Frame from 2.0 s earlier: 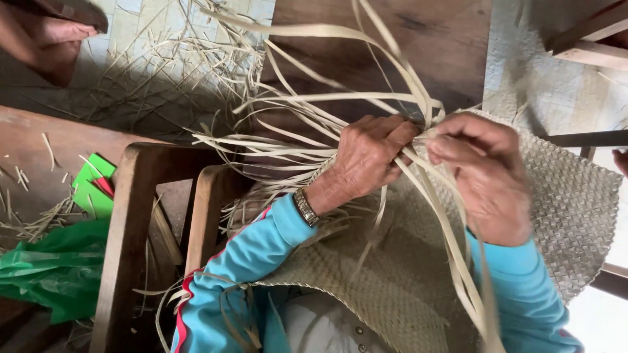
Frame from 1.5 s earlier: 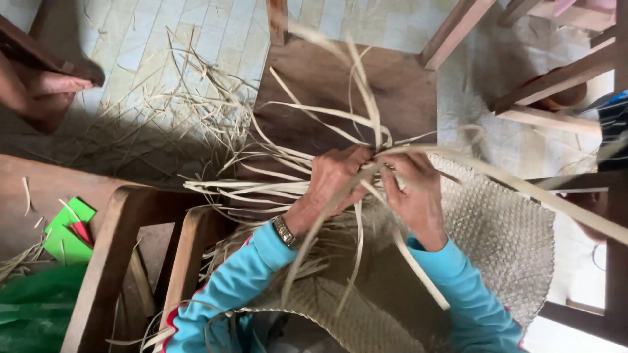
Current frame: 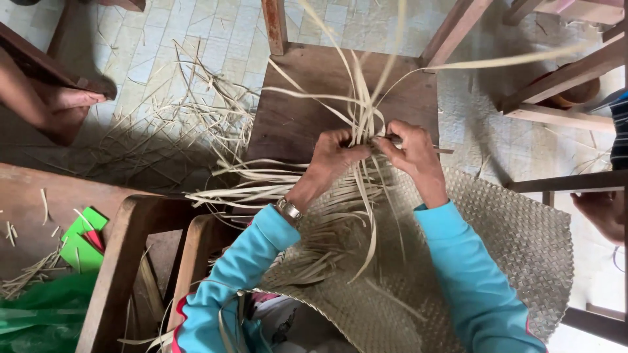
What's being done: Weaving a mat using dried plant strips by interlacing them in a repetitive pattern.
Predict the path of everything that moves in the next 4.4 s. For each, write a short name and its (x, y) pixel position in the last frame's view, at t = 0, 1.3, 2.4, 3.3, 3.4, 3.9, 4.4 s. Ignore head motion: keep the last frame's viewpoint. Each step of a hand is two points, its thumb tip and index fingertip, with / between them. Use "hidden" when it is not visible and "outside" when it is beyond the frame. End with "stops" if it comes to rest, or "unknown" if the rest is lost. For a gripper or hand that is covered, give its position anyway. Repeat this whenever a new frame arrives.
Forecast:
woven straw mat with loose strips: (412, 257) (417, 249) (407, 247) (407, 244) (408, 244) (406, 249) (402, 258)
left hand: (378, 148)/(372, 147) (351, 136)/(340, 141) (344, 142)/(343, 135) (325, 145)/(325, 148) (327, 144)/(326, 144) (345, 155)/(338, 148) (352, 161)/(348, 153)
right hand: (383, 140)/(388, 143) (371, 134)/(378, 132) (344, 123)/(341, 116) (352, 139)/(346, 130) (354, 140)/(344, 136) (356, 140)/(345, 134) (361, 155)/(354, 150)

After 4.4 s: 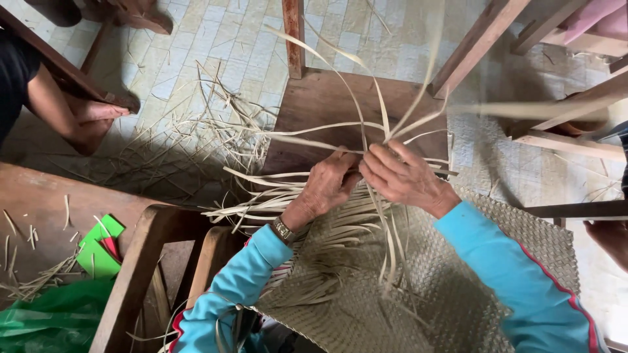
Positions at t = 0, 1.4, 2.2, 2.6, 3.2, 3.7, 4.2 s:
woven straw mat with loose strips: (407, 270) (415, 269) (408, 263) (408, 260) (419, 261) stops
left hand: (360, 175)/(357, 169) (366, 181)/(365, 172) (365, 174)/(364, 170) (364, 168)/(363, 167) (372, 175)/(370, 174) stops
right hand: (369, 169)/(363, 165) (374, 169)/(371, 164) (388, 166)/(387, 168) (405, 156)/(406, 150) (380, 170)/(380, 167) (385, 163)/(384, 164) (377, 170)/(377, 164)

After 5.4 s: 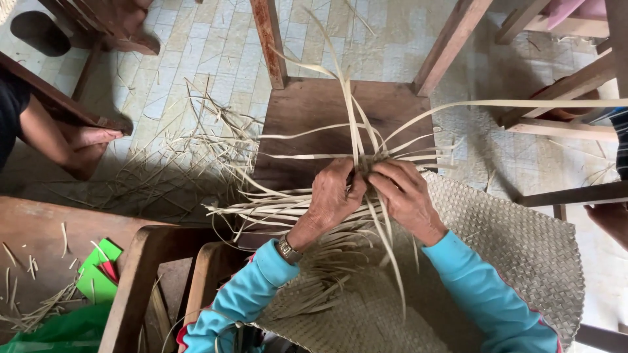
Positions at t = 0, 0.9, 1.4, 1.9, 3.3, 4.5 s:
left hand: (357, 171)/(355, 178) (352, 168)/(352, 172) (361, 171)/(353, 170) (368, 183)/(362, 175) (373, 184)/(369, 177) (378, 175)/(368, 171)
right hand: (374, 180)/(370, 178) (369, 185)/(369, 184) (368, 188)/(374, 185) (379, 171)/(371, 176) (396, 176)/(386, 177) (406, 161)/(404, 161)

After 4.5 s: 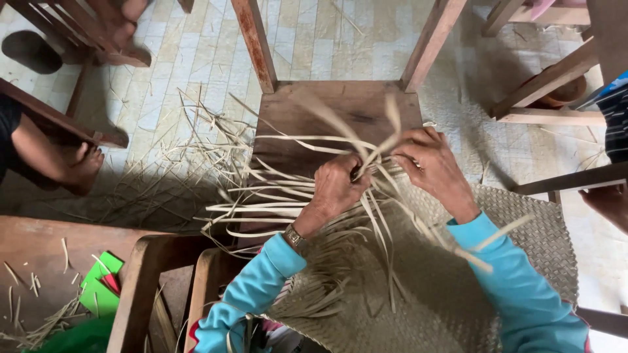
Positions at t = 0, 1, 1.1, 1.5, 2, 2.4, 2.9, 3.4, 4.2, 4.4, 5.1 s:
left hand: (369, 173)/(359, 169) (362, 166)/(362, 162) (361, 167)/(363, 163) (371, 160)/(365, 158) (365, 162)/(367, 165) (357, 161)/(354, 167) (350, 163)/(350, 167) (338, 164)/(348, 164) (345, 183)/(359, 173) (342, 182)/(354, 155) (338, 172)/(339, 167)
right hand: (395, 157)/(393, 157) (367, 167)/(366, 152) (367, 167)/(367, 152) (363, 201)/(373, 193) (369, 215)/(363, 200) (374, 200)/(364, 180) (362, 174)/(354, 163) (355, 164)/(353, 162) (357, 159)/(354, 154) (361, 159)/(356, 153) (363, 160)/(355, 152)

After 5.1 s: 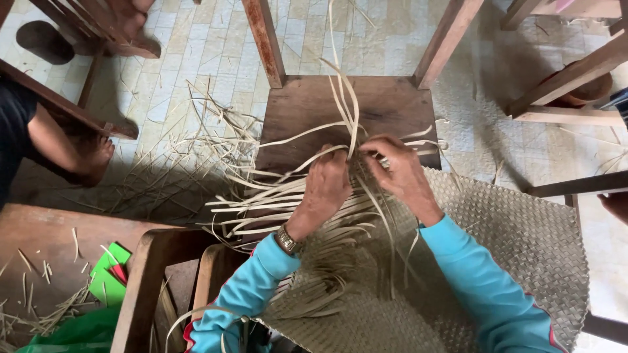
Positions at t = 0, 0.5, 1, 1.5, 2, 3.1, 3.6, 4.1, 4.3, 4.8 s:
left hand: (342, 170)/(344, 164) (350, 167)/(351, 164) (355, 175)/(356, 171) (353, 172)/(351, 171) (353, 172)/(351, 174) (358, 169)/(360, 164) (354, 175)/(359, 161) (365, 173)/(359, 169) (366, 174)/(360, 172) (363, 165)/(359, 171)
right hand: (368, 159)/(360, 150) (379, 149)/(357, 149) (370, 163)/(366, 161) (378, 177)/(371, 177) (370, 162)/(371, 159) (383, 161)/(373, 158) (376, 165)/(372, 163) stops

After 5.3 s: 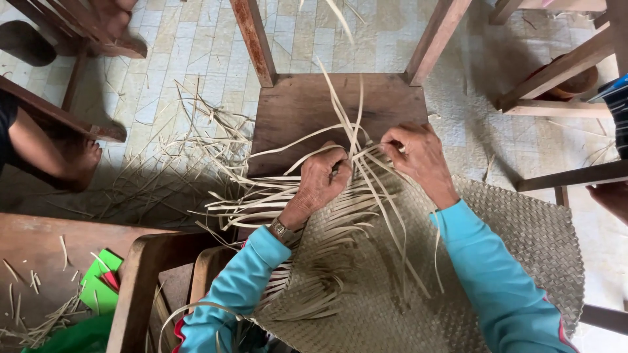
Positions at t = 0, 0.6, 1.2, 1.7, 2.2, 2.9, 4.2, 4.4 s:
right hand: (384, 146)/(385, 146) (353, 154)/(348, 149) (349, 153)/(352, 153) (350, 162)/(352, 157) (353, 182)/(354, 178) (355, 178)/(355, 181) (366, 166)/(362, 162) (364, 176)/(367, 177)

